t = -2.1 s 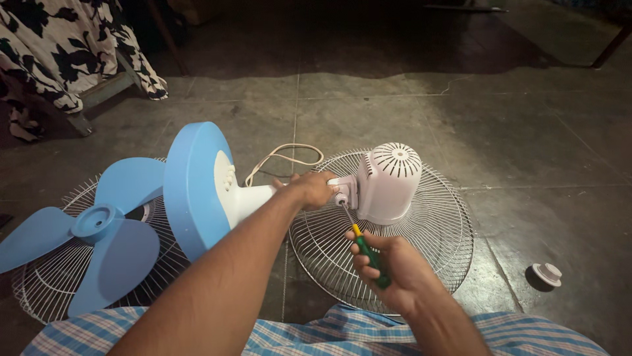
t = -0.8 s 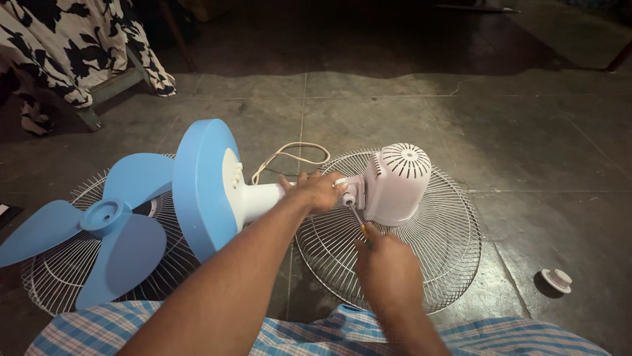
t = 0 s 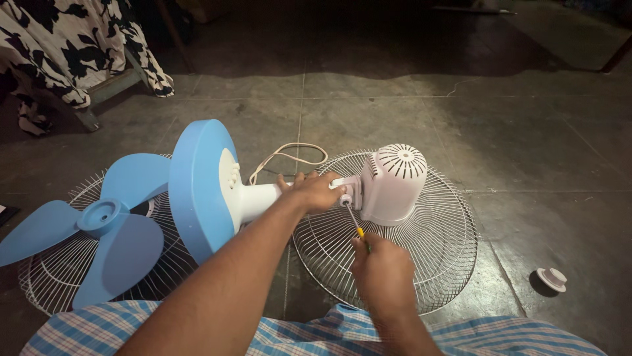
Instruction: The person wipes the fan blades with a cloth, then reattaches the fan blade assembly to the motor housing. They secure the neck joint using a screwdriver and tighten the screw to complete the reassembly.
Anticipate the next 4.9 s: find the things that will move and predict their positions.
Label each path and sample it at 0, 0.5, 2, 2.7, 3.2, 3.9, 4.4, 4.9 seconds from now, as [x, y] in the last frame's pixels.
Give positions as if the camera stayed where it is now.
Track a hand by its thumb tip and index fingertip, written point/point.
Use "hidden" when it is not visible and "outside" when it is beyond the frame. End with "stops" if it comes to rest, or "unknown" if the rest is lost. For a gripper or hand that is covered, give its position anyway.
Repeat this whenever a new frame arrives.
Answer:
left hand: [348, 188]/[338, 174] [355, 196]/[338, 176] [350, 191]/[338, 181] [351, 192]/[340, 180] [347, 198]/[340, 178] [351, 203]/[339, 181] [354, 196]/[337, 180] [342, 200]/[340, 177]
right hand: [355, 240]/[362, 244] [374, 234]/[355, 231] [356, 235]/[354, 250] [348, 245]/[357, 247] [361, 239]/[359, 246] [364, 236]/[351, 245] [355, 240]/[357, 253] [357, 239]/[352, 238]

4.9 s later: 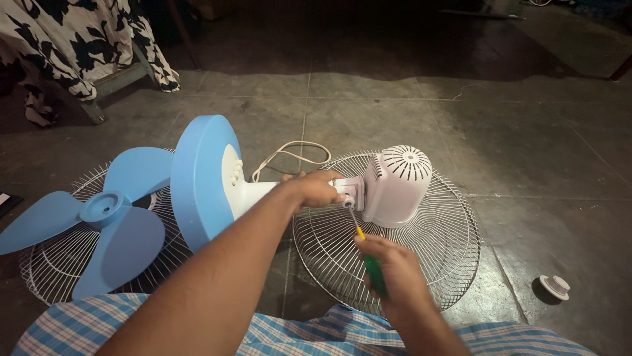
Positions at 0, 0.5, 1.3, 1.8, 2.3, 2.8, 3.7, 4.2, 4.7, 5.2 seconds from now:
left hand: [344, 201]/[342, 178] [355, 198]/[339, 181] [343, 193]/[342, 184] [351, 198]/[340, 178] [352, 194]/[341, 180] [350, 198]/[340, 177] [350, 199]/[341, 179] [340, 195]/[342, 180] [332, 198]/[338, 176] [321, 207]/[338, 176]
right hand: [358, 240]/[353, 240] [344, 249]/[344, 251] [348, 247]/[358, 253] [369, 236]/[346, 241] [347, 245]/[361, 232] [370, 232]/[347, 233] [364, 236]/[344, 236] [366, 235]/[349, 248] [357, 237]/[361, 242] [372, 234]/[352, 234]

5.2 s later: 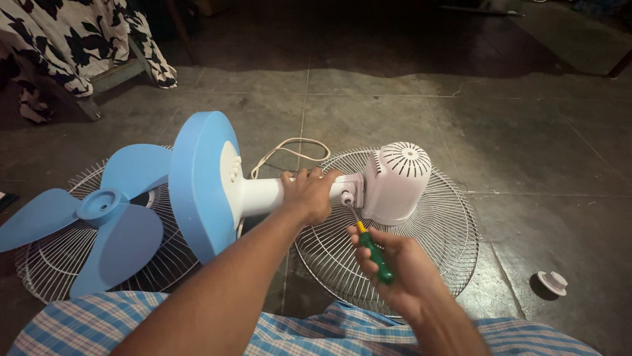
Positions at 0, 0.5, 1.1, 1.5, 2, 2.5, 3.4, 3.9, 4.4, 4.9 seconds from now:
green and yellow screwdriver: [367, 241] [367, 245] [367, 247] [362, 246] [358, 247] [354, 253] [353, 220] [353, 203] [385, 255] [487, 260]
left hand: [320, 204]/[337, 174] [320, 207]/[337, 174] [319, 206]/[337, 174] [319, 206]/[337, 175] [319, 208]/[336, 176] [320, 210]/[335, 175] [335, 218]/[336, 173] [324, 211]/[335, 172] [305, 232]/[336, 191] [326, 229]/[335, 187]
right hand: [371, 232]/[351, 232] [368, 235]/[368, 239] [355, 245]/[364, 234] [370, 232]/[348, 236] [347, 228]/[355, 227] [345, 237]/[339, 243] [348, 194]/[336, 218] [337, 191]/[347, 212] [383, 266]/[374, 246] [476, 269]/[473, 253]

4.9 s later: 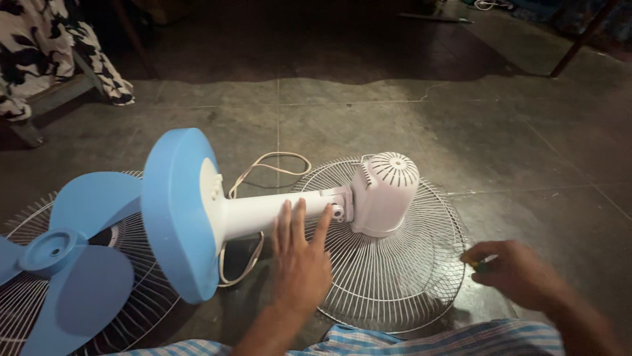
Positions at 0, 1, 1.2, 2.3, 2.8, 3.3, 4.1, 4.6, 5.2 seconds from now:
green and yellow screwdriver: [481, 266] [511, 274] [512, 274] [486, 280] stops
left hand: [320, 252]/[326, 207] [523, 291]/[510, 280] [520, 294]/[503, 275] [324, 216]/[325, 198] [325, 224]/[325, 205] [317, 223]/[318, 216] [323, 225]/[320, 205] [317, 224]/[315, 207] [324, 227]/[319, 212]
right hand: [470, 275]/[464, 258] [505, 279]/[509, 277] [501, 280]/[511, 283] [340, 201]/[329, 226] [335, 214]/[321, 230] [321, 215]/[331, 202] [332, 214]/[332, 209] [328, 214]/[328, 216] [323, 218]/[331, 206]

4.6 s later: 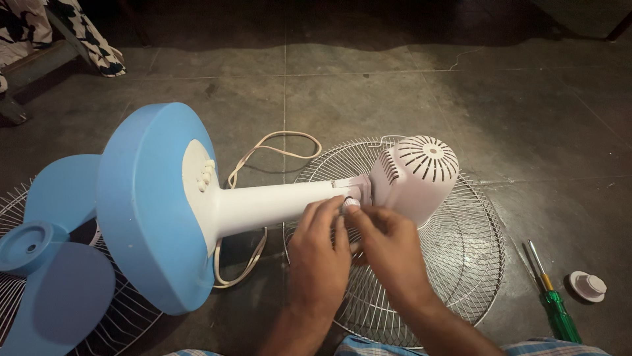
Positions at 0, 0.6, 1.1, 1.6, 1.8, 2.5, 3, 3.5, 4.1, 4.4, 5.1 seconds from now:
left hand: [341, 223]/[339, 202] [350, 227]/[344, 209] [337, 221]/[336, 206] [348, 222]/[343, 205] [351, 228]/[343, 206] [348, 226]/[343, 211] [346, 224]/[346, 200] [346, 240]/[346, 223] [355, 231]/[343, 206] [349, 236]/[340, 225] [353, 245]/[348, 218]
right hand: [355, 211]/[352, 211] [348, 216]/[357, 200] [362, 208]/[350, 213] [358, 215]/[360, 199] [354, 219]/[353, 198] [354, 224]/[357, 198] [352, 218]/[350, 217] [352, 221]/[355, 198] [355, 217]/[357, 204] [346, 222]/[353, 199] [349, 221]/[351, 196]

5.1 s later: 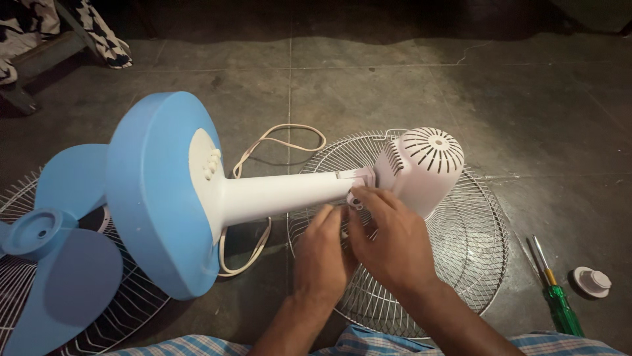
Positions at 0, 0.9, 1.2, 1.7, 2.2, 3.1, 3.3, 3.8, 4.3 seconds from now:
left hand: [355, 236]/[350, 209] [348, 235]/[341, 205] [350, 223]/[343, 188] [345, 236]/[344, 205] [354, 225]/[352, 188] [355, 232]/[347, 191] [358, 232]/[343, 196] [347, 168]/[343, 151] [360, 187]/[353, 174]

